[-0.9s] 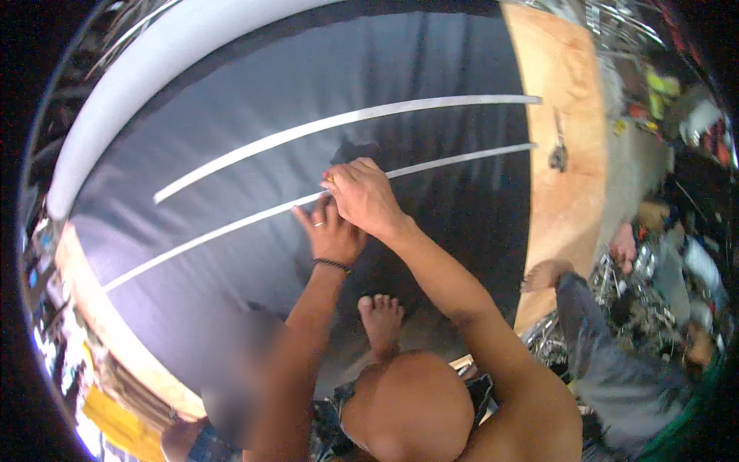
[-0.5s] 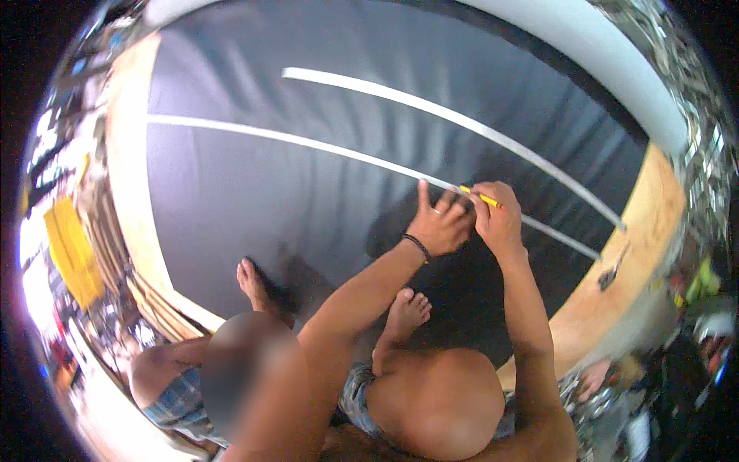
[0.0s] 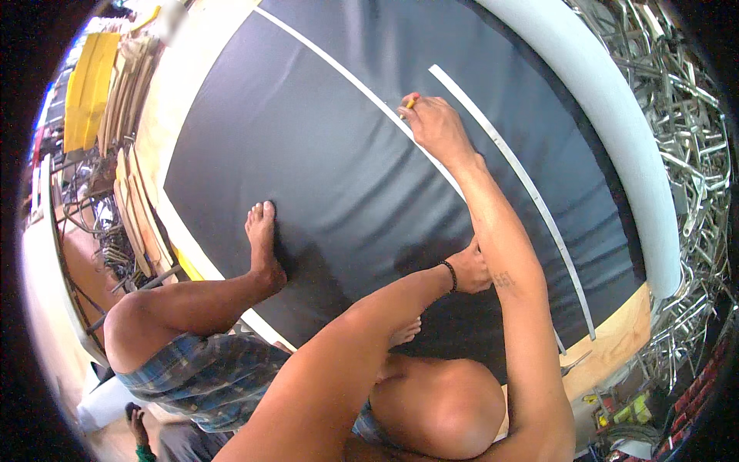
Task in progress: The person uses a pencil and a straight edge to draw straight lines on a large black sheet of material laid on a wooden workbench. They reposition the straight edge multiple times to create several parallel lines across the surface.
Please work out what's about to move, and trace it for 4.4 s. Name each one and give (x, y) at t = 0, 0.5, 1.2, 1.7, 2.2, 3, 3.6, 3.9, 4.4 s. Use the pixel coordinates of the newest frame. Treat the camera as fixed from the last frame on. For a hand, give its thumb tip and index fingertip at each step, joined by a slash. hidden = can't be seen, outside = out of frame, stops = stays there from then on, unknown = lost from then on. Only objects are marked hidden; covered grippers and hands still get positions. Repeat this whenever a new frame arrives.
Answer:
yellow pencil: (409, 106) (527, 242) (464, 108) (356, 52) (360, 58) (491, 184) (301, 11) outside outside
long narrow metal straight edge: (395, 119) (413, 132) (416, 117) (389, 94) (383, 93) (423, 124) (407, 94) (412, 93) (377, 56)
left hand: (493, 281)/(505, 268) (488, 281)/(508, 268) (360, 131)/(384, 115) (339, 103)/(352, 76) (335, 103)/(349, 75) (337, 99)/(349, 70) (349, 109)/(363, 78) stops
right hand: (406, 114)/(411, 111) (521, 236)/(519, 233) (460, 104)/(461, 104) (360, 51)/(365, 53) (362, 61)/(368, 61) (484, 184)/(495, 183) (305, 16)/(318, 13) outside outside

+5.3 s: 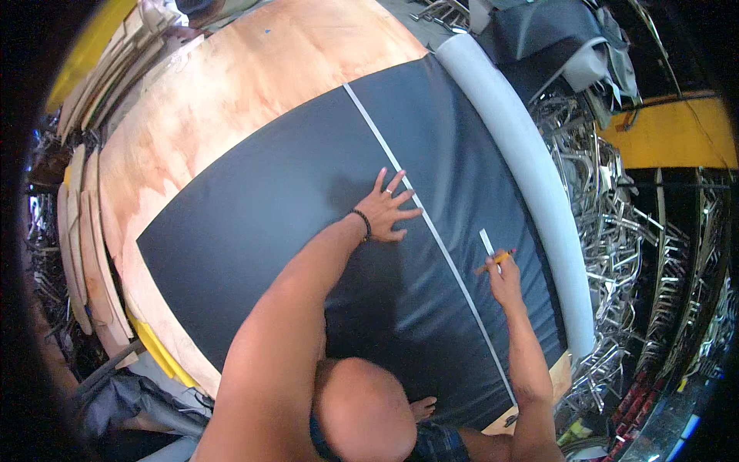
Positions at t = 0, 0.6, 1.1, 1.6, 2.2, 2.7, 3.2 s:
yellow pencil: (498, 260) (459, 352) (469, 332) (505, 305) (458, 427) (475, 432) (475, 432)
long narrow metal straight edge: (436, 237) (387, 292) (420, 274) (513, 282) (553, 395) outside outside
left hand: (403, 233)/(421, 211) (349, 263)/(351, 250) (377, 227)/(378, 215) (420, 167)/(440, 153) (500, 242)/(533, 256) (579, 347)/(592, 351) (575, 442)/(584, 444)
right hand: (486, 259)/(487, 259) (451, 357)/(461, 353) (466, 339)/(474, 336) (500, 316)/(502, 310) (451, 428)/(454, 429) (453, 441)/(452, 446) (342, 453)/(325, 445)

